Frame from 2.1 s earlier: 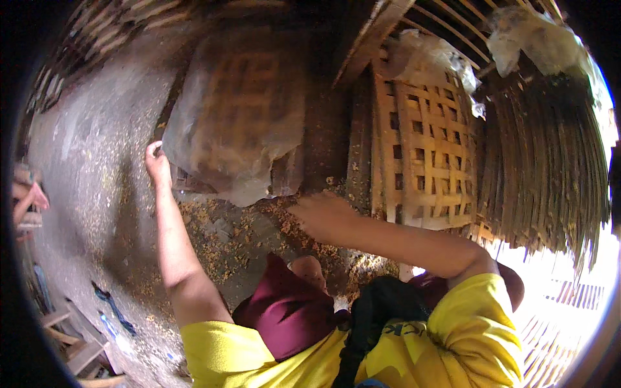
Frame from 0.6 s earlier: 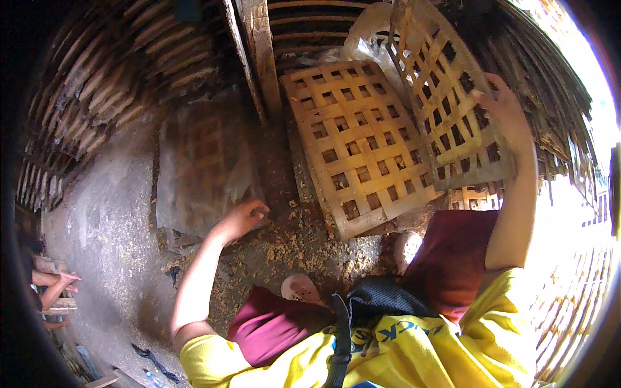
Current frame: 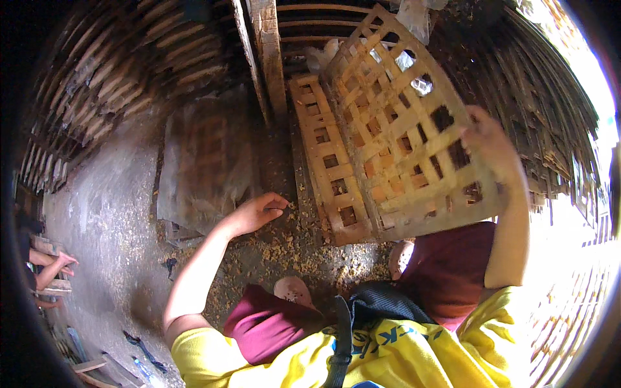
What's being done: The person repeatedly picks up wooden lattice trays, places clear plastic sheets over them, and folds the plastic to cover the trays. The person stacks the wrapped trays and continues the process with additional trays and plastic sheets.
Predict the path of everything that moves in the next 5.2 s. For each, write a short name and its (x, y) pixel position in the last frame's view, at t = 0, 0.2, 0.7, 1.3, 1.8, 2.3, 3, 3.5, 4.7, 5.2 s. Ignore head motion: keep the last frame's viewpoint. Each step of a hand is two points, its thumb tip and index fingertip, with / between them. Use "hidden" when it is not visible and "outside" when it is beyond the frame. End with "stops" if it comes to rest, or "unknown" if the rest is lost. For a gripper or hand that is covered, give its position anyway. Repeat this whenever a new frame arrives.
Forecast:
woven wooden lattice tray: (408, 136) (412, 135) (325, 165) (168, 162) (177, 187) (179, 186) (200, 161) (194, 166) stops
clear plastic sheet: (328, 56) (328, 56) (328, 56) (328, 56) (328, 56) (328, 56) (328, 56) (336, 64) (418, 59) (400, 86)
left hand: (279, 213)/(285, 203) (288, 214)/(293, 206) (238, 205)/(232, 192) (249, 244)/(238, 218) (260, 252)/(245, 225) (260, 259)/(252, 232) (254, 261)/(249, 233) (251, 256)/(248, 236) (317, 25)/(314, 22) (330, 24)/(313, 22)
right hand: (463, 129)/(462, 112) (464, 135)/(458, 121) (479, 204)/(468, 152) (219, 101)/(224, 93) (227, 162)/(231, 163) (239, 175)/(242, 176) (241, 178)/(251, 171) (340, 97)/(340, 85) (528, 67)/(535, 42) (513, 59)/(513, 42)

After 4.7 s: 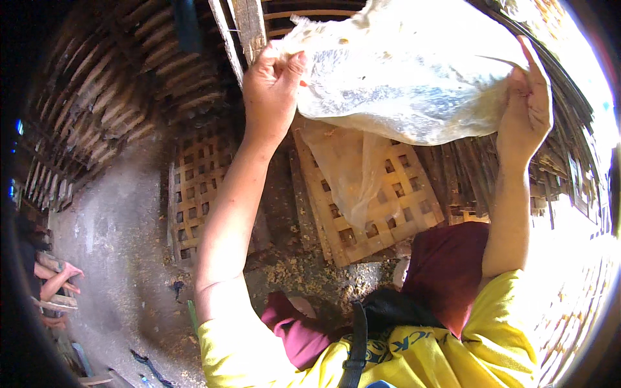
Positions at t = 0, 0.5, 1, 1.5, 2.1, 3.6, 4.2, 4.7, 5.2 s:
clear plastic sheet: (403, 82) (385, 109) (400, 59) (345, 162) (347, 179) (357, 193) (364, 200) (355, 188) (357, 187)
left hand: (305, 56)/(302, 52) (316, 55)/(301, 54) (314, 4)/outside (290, 207)/(290, 201) (325, 235)/(300, 235) (326, 258)/(329, 249) (334, 244)/(330, 236) (299, 237)/(301, 240) (322, 250)/(305, 226)
right hand: (514, 75)/(519, 47) (501, 67)/(499, 49) (528, 114)/(537, 105) (392, 250)/(383, 246) (382, 260)/(369, 258) (414, 267)/(406, 267) (421, 270)/(418, 264) (372, 249)/(348, 223) (375, 250)/(350, 225)

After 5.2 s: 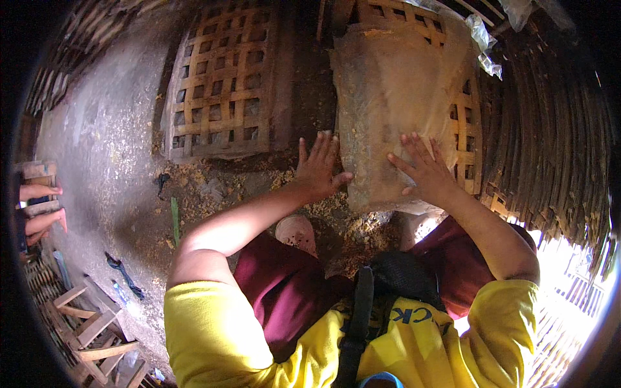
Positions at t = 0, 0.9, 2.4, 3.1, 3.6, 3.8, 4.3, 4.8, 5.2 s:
clear plastic sheet: (396, 114) (397, 119) (384, 150) (386, 136) (386, 135) (384, 133) (385, 134) (385, 133) (379, 132)
left hand: (349, 172)/(337, 136) (357, 175)/(346, 143) (362, 202)/(355, 192) (330, 149)/(338, 158) (328, 129)/(337, 137) (343, 138)/(341, 137) (346, 131)/(342, 120) (328, 96)/(337, 100) (297, 79)/(308, 84)
right hand: (406, 193)/(391, 155) (407, 197)/(391, 158) (403, 229)/(384, 202) (415, 227)/(394, 205) stops

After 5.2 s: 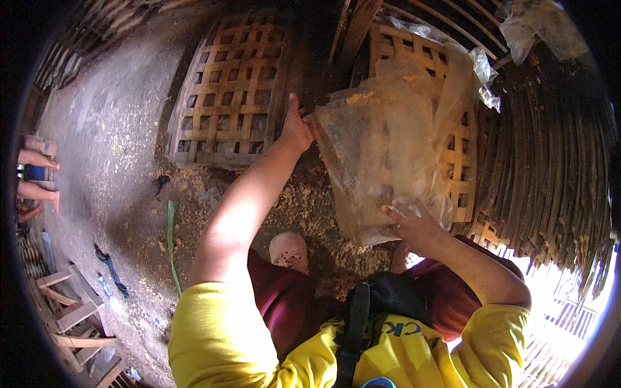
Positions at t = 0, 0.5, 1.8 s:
clear plastic sheet: (378, 157) (366, 177) (371, 183)
left hand: (305, 99)/(315, 106) (312, 182)/(316, 172) (299, 113)/(323, 129)
right hand: (408, 249)/(386, 229) (424, 253)/(411, 237) (401, 240)/(376, 212)

